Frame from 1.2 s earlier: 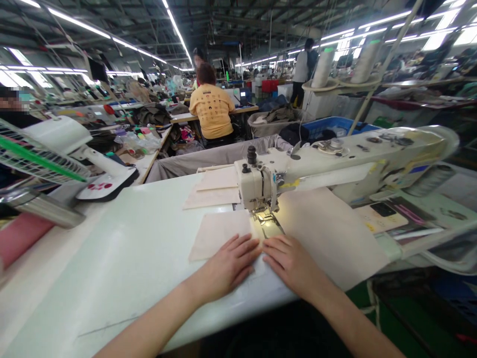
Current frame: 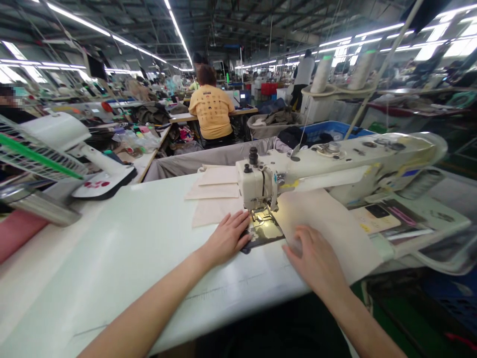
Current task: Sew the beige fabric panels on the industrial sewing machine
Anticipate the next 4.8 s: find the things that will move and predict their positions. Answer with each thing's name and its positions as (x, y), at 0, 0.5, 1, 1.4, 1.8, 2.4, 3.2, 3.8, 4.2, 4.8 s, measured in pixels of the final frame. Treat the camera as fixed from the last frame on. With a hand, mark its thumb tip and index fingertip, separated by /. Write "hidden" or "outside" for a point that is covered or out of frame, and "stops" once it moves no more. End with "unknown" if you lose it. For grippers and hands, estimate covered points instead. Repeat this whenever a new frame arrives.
beige fabric panel: (328, 232) (324, 232) (276, 276) (242, 276) (243, 258) (240, 254) (240, 255) (231, 253) (229, 246) (223, 244)
left hand: (250, 237)/(253, 219) (252, 246)/(259, 236) (252, 285)/(273, 267) (210, 331)/(241, 303) (221, 259)/(222, 271) (211, 253)/(206, 265) (212, 250)/(208, 260) (252, 257)/(256, 235) (249, 250)/(254, 230) (249, 261)/(260, 247)
right hand: (288, 242)/(292, 241) (290, 239)/(291, 239) (265, 286)/(253, 290) (304, 295)/(267, 289) (267, 255)/(269, 231) (262, 249)/(256, 247) (264, 248)/(259, 250) (260, 246)/(251, 240) (258, 240)/(249, 234) (264, 255)/(256, 247)

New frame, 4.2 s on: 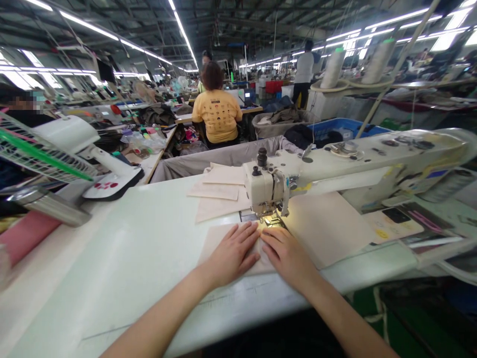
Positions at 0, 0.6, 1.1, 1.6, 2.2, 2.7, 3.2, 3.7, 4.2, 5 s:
beige fabric panel: (237, 251) (231, 249) (227, 230) (224, 218) (220, 215) (217, 219) (241, 258) (239, 259) (235, 251) (231, 243)
left hand: (257, 255)/(263, 233) (258, 267)/(269, 252) (254, 260)/(266, 248) (250, 231)/(260, 222) (246, 228)/(247, 211) (208, 212)/(206, 202) (228, 272)/(238, 250) (244, 265)/(254, 247) (257, 256)/(262, 233) (255, 278)/(273, 263)
right hand: (267, 245)/(257, 238) (274, 261)/(264, 252) (271, 252)/(264, 246) (266, 240)/(260, 237) (268, 251)/(260, 243) (275, 249)/(266, 242) (263, 263)/(252, 249) (269, 259)/(261, 252) (266, 253)/(262, 244) (278, 272)/(270, 259)

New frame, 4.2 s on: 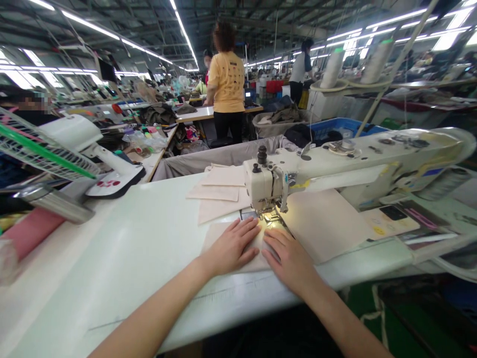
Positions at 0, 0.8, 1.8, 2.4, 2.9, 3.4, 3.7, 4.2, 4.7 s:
beige fabric panel: (218, 210) (218, 210) (218, 210) (209, 164) hidden hidden hidden hidden hidden
beige fabric panel: (236, 247) (231, 239) (220, 216) (213, 169) hidden hidden hidden hidden hidden
beige fabric panel: (325, 223) (325, 223) (325, 223) (325, 223) (325, 223) (325, 223) (325, 223) (329, 221) (308, 291)
stack of folded beige panels: (218, 183) (218, 183) (218, 183) (211, 158) (229, 163) stops
left hand: (256, 251)/(262, 229) (255, 272)/(272, 258) (246, 228)/(255, 216) (224, 185)/(225, 179) (234, 215)/(238, 210) (236, 216)/(239, 211) (236, 216)/(239, 211) (235, 218)/(240, 213) (271, 303)/(288, 289)
right hand: (266, 249)/(261, 240) (276, 266)/(269, 254) (283, 233)/(285, 222) (277, 249)/(273, 241) (295, 236)/(301, 229) (306, 245)/(308, 244) (304, 244)/(306, 245) (314, 237)/(308, 241) (281, 310)/(273, 313)

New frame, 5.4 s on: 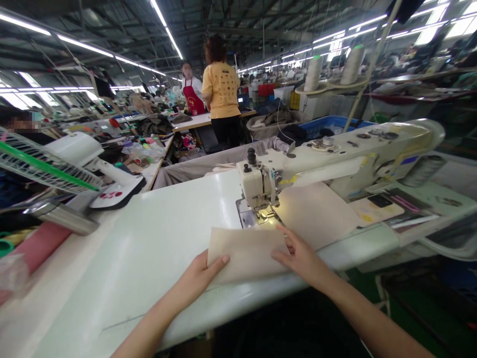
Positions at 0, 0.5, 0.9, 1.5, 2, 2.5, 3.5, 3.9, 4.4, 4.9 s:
beige fabric panel: (250, 254) (248, 252) (248, 251) (247, 249) (234, 243) (234, 242) (226, 217) (223, 211) (218, 213) (212, 209)
left hand: (228, 255)/(232, 259) (223, 255)/(218, 265) (223, 253)/(217, 265) (231, 249)/(233, 229) (258, 245)/(256, 225) (258, 244)/(257, 224) (242, 234)/(258, 229) (241, 221)/(255, 215) (239, 224)/(242, 211) (200, 208)/(192, 190)
right hand: (273, 254)/(272, 230) (271, 242)/(267, 241) (272, 240)/(267, 242) (271, 244)/(267, 245) (264, 239)/(255, 232) (263, 238)/(255, 231) (262, 231)/(259, 234) (264, 234)/(259, 233) (264, 242)/(257, 237) (266, 240)/(258, 236)

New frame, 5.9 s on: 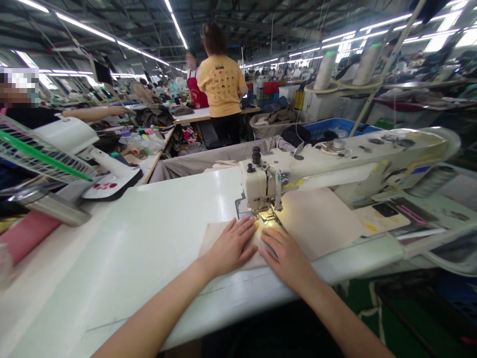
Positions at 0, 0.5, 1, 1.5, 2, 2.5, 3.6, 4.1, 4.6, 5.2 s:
beige fabric panel: (233, 246) (234, 243) (229, 239) (224, 215) (222, 212) (218, 196) (214, 186) stops
beige fabric panel: (320, 221) (320, 221) (320, 221) (320, 221) (320, 221) (320, 217) (256, 297) (251, 250) (250, 252) (237, 258)
left hand: (255, 248)/(260, 227) (254, 245)/(259, 224) (254, 271)/(269, 256) (246, 232)/(257, 224) (247, 227)/(254, 215) (244, 218)/(242, 202) (221, 319)/(248, 303) (225, 249)/(222, 257) (226, 250)/(221, 257) (261, 254)/(266, 235)
right hand: (262, 248)/(258, 241) (261, 247)/(257, 238) (272, 265)/(265, 253) (263, 235)/(262, 237) (291, 233)/(291, 226) (292, 231)/(292, 231) (315, 301)/(273, 290) (274, 244)/(276, 228) (275, 246)/(270, 246) (268, 250)/(258, 244)

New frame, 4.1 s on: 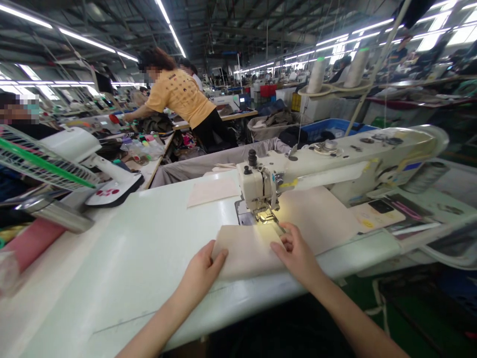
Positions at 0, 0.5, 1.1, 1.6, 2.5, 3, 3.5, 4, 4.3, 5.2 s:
beige fabric panel: (250, 250) (250, 251) (237, 257) (233, 246) (228, 238) (223, 214) (221, 209) (207, 221) (218, 213) (235, 251)
left hand: (226, 250)/(223, 258) (226, 250)/(222, 258) (260, 254)/(265, 235) (256, 243)/(261, 229) (255, 267)/(269, 257) (247, 231)/(258, 225) (247, 225)/(256, 218) (230, 230)/(238, 224) (196, 204)/(188, 189) (251, 251)/(255, 236)
right hand: (273, 244)/(274, 228) (274, 246)/(269, 246) (268, 250)/(258, 244) (262, 240)/(255, 238) (274, 261)/(265, 254) (261, 231)/(258, 231) (263, 243)/(258, 238) (266, 245)/(260, 243) (266, 245)/(260, 243) (266, 249)/(260, 240)

